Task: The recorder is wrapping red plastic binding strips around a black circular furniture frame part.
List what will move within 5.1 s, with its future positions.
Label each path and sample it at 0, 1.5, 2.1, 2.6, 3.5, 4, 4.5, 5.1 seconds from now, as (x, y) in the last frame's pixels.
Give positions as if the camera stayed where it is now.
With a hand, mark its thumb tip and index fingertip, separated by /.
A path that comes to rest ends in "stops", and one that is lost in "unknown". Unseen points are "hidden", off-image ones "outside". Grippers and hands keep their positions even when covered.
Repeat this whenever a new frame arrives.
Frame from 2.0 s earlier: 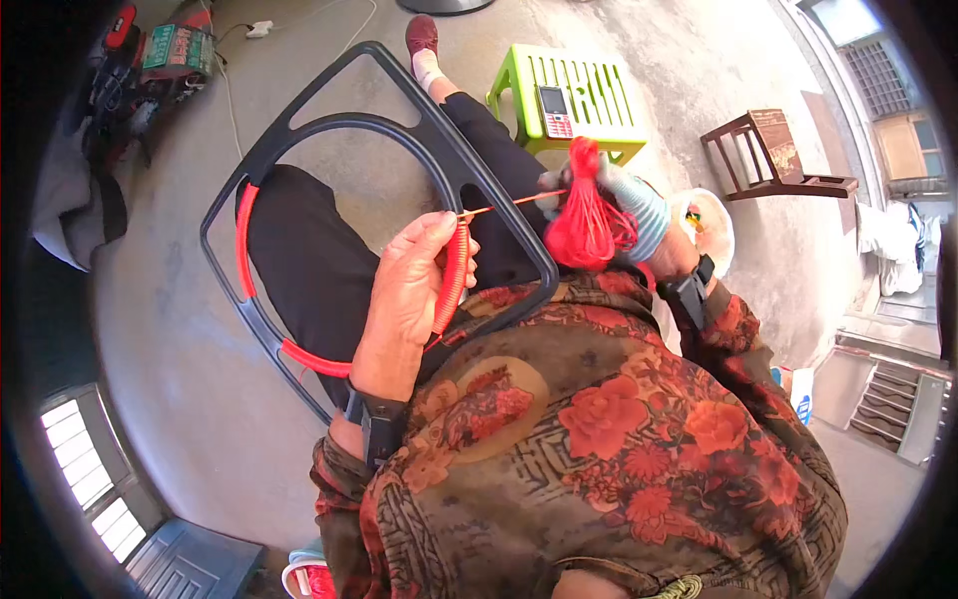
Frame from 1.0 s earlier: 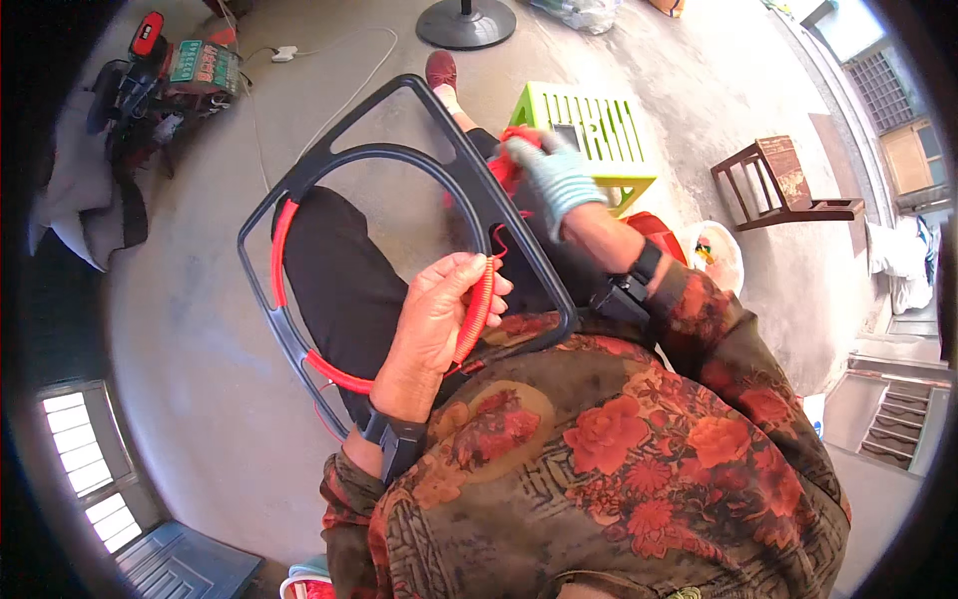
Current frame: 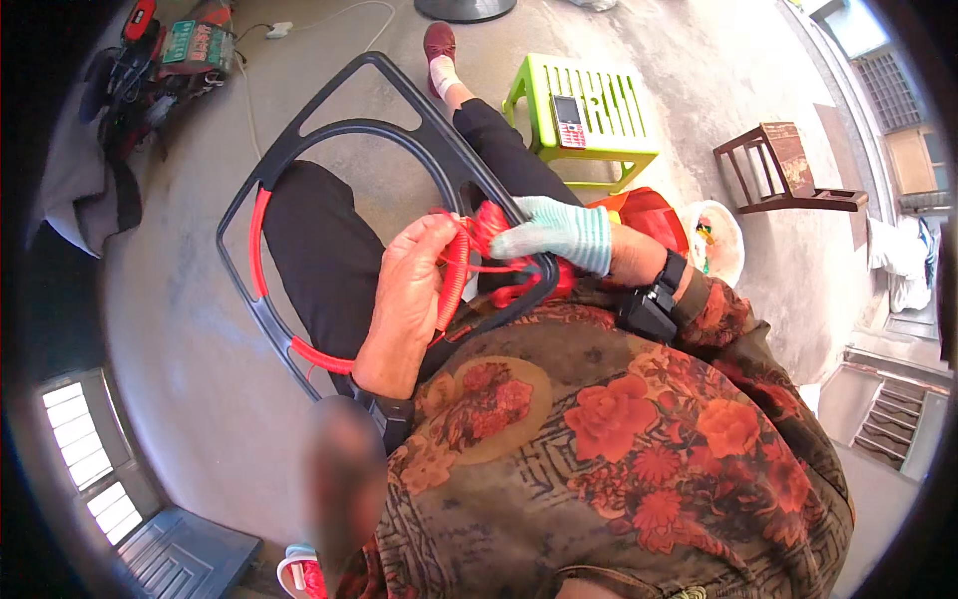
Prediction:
bundle of red plastic binding strip: (497, 252) (481, 231) (576, 242) (672, 188) (487, 234) (507, 270) (645, 209) (411, 220)
left hand: (445, 217)/(455, 224) (453, 228)/(461, 213) (448, 223)/(461, 229) (436, 216)/(455, 223) (459, 231)/(467, 221) (449, 224)/(457, 232) (441, 221)/(457, 228) (460, 240)/(474, 244)
right hand: (495, 250)/(484, 242) (435, 191)/(421, 167) (545, 212)/(536, 223) (677, 133)/(663, 142) (455, 190)/(438, 180) (499, 230)/(476, 234) (658, 159)/(642, 163) (436, 160)/(440, 194)

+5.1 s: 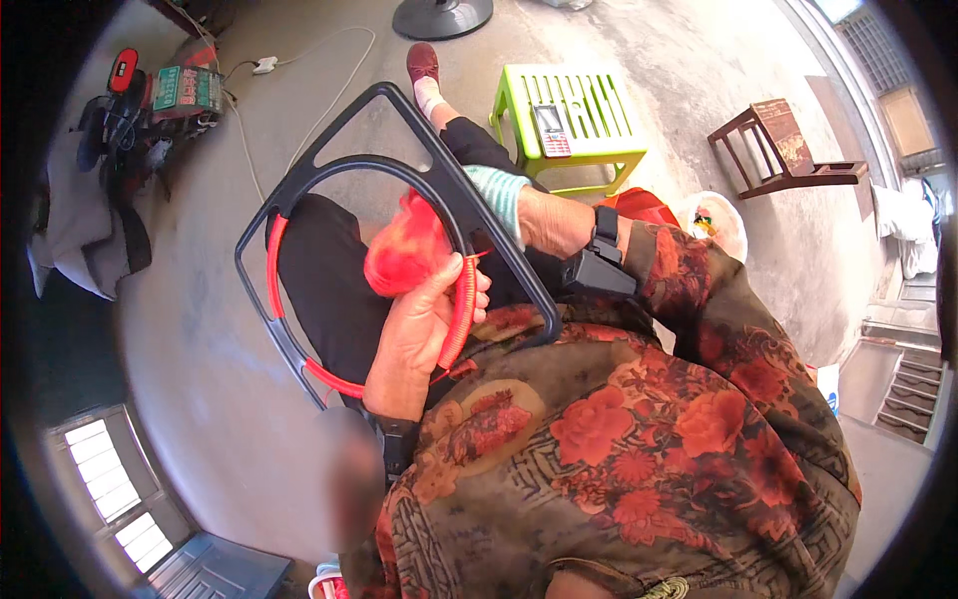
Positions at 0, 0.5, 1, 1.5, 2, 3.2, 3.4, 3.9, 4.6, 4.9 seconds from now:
black plastic furniture frame with ring: (394, 252) (383, 257) (383, 256) (382, 255) (388, 247) (381, 257) (383, 259) (361, 250) (341, 240) (369, 218)
bundle of red plastic binding strip: (407, 246) (488, 252) (511, 272) (622, 210) (408, 247) (546, 256) (630, 195) (617, 235) (615, 234) (639, 263)
left hand: (453, 260)/(468, 262) (449, 254)/(449, 244) (444, 248)/(451, 253) (435, 242)/(450, 247) (443, 253)/(464, 255) (445, 246)/(457, 251) (446, 249)/(473, 256) (419, 237)/(445, 236) (411, 255)/(430, 257) (440, 246)/(459, 253)
right hand: (424, 187)/(432, 218) (424, 201)/(413, 187) (513, 223)/(495, 237) (604, 148)/(594, 156) (427, 168)/(416, 206) (525, 213)/(517, 223) (654, 128)/(623, 141) (591, 179)/(588, 197) (587, 244)/(607, 214) (610, 268)/(630, 244)

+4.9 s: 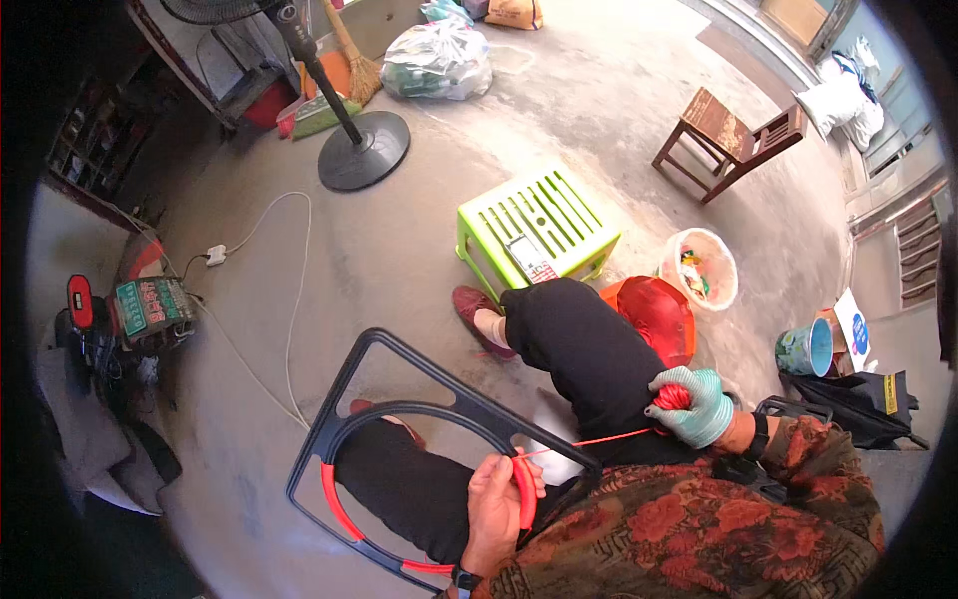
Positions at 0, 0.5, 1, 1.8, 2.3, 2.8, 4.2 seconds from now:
black plastic furniture frame with ring: (428, 463) (473, 459) (476, 463) (490, 452) (472, 458) (497, 456) (486, 452)
bundle of red plastic binding strip: (672, 400) (673, 390) (668, 389) (494, 413) (566, 439) (588, 448) (562, 465)
left hand: (503, 462)/(520, 457) (527, 459)/(541, 456) (527, 459)/(541, 458) (552, 449)/(566, 443) (540, 446)/(538, 436) (556, 450)/(559, 445) (534, 460)/(538, 434)
right hand: (650, 413)/(659, 387) (653, 404)/(662, 378) (650, 405)/(659, 375) (509, 358)/(503, 365) (537, 425)/(530, 405) (590, 461)/(589, 459) (549, 388)/(516, 430)

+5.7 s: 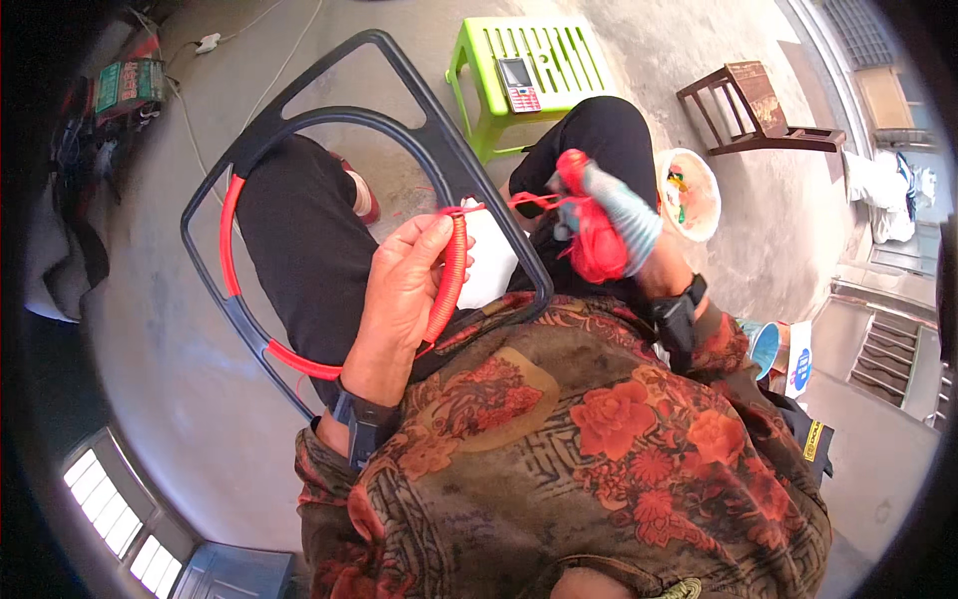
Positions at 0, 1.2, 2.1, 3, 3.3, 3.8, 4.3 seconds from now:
black plastic furniture frame with ring: (362, 216) (345, 216) (338, 208) (342, 214) (339, 218) (331, 228) (350, 214)
bundle of red plastic binding strip: (591, 228) (370, 189) (494, 270) (492, 270) (553, 242) (639, 202) (659, 186)
right hand: (575, 166)/(559, 190) (432, 127)/(419, 144) (497, 263)/(487, 239) (498, 231)/(477, 242) (537, 219)/(530, 225) (672, 166)/(669, 146) (670, 153)/(654, 146)

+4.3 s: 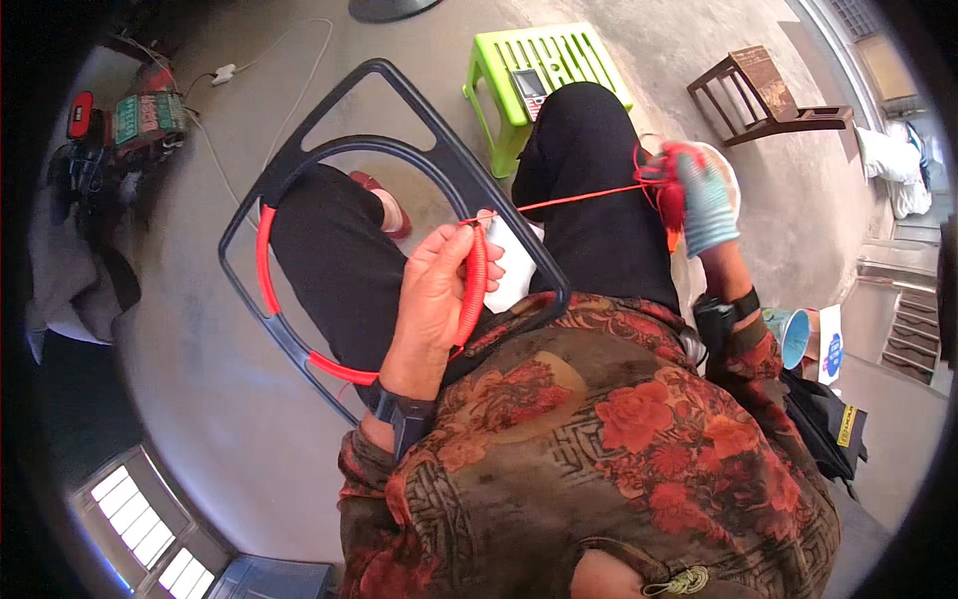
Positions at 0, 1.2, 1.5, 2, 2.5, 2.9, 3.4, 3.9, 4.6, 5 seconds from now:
black plastic furniture frame with ring: (389, 237) (401, 235) (396, 238) (399, 236) (402, 237) (411, 228) (406, 228) (406, 233) (404, 234) (417, 232)
bundle of red plastic binding strip: (672, 187) (523, 238) (525, 272) (568, 213) (669, 212) (517, 138) (514, 234) (519, 271) (619, 196) (434, 218)
left hand: (460, 233)/(481, 231) (473, 235)/(485, 227) (472, 234)/(477, 233) (475, 236)/(491, 241) (468, 232)/(488, 235) (481, 238)/(493, 243) (480, 236)/(482, 218) (477, 234)/(484, 237) (468, 229)/(478, 233) (483, 237)/(501, 242)
right hand: (679, 155)/(663, 149) (478, 127)/(444, 182) (501, 248)/(511, 233) (585, 172)/(556, 173) (693, 157)/(649, 158) (519, 124)/(529, 114) (481, 169)/(447, 209) (502, 262)/(493, 244) (611, 161)/(603, 150) (471, 150)/(457, 168)

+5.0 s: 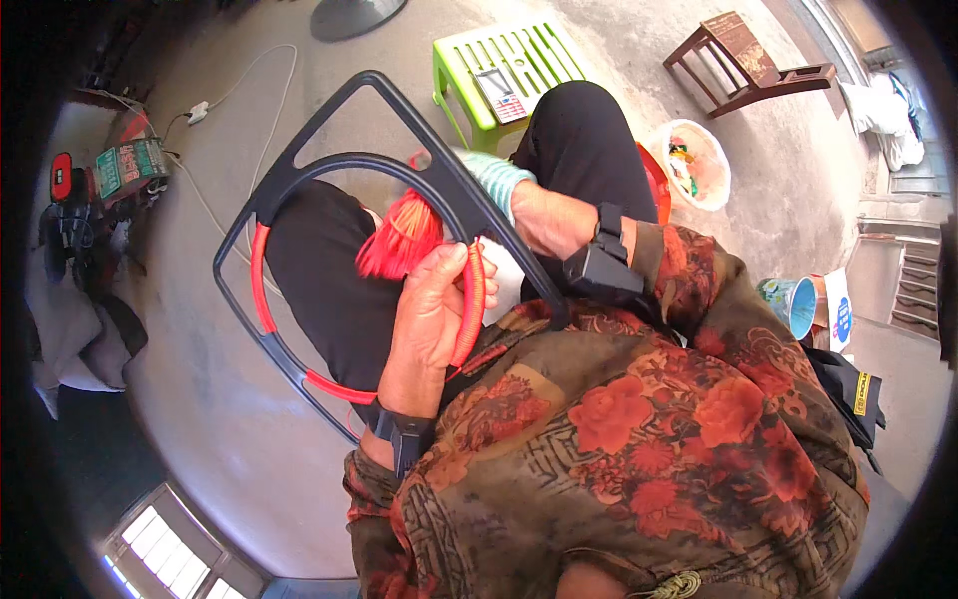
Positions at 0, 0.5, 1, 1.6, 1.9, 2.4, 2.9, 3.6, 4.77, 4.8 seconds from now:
black plastic furniture frame with ring: (386, 252) (384, 253) (374, 256) (372, 254) (369, 256) (375, 261) (389, 268) (418, 234) (383, 259) (384, 259)
bundle of red plastic binding strip: (404, 234) (461, 273) (494, 287) (587, 202) (588, 185) (617, 213) (706, 130) (424, 219) (515, 296) (515, 295)
left hand: (452, 247)/(473, 250) (448, 254)/(461, 240) (437, 240)/(449, 242) (431, 232)/(458, 234) (434, 238)/(458, 233) (444, 244)/(470, 245) (454, 247)/(483, 245) (501, 235)/(524, 238) (468, 241)/(476, 243) (468, 242)/(477, 244)
right hand: (431, 160)/(420, 179) (437, 209)/(429, 218) (495, 302)/(479, 256) (579, 162)/(562, 158) (595, 144)/(575, 142) (641, 162)/(617, 157) (733, 121)/(712, 112) (473, 160)/(465, 194) (510, 289)/(508, 266) (513, 295)/(510, 273)

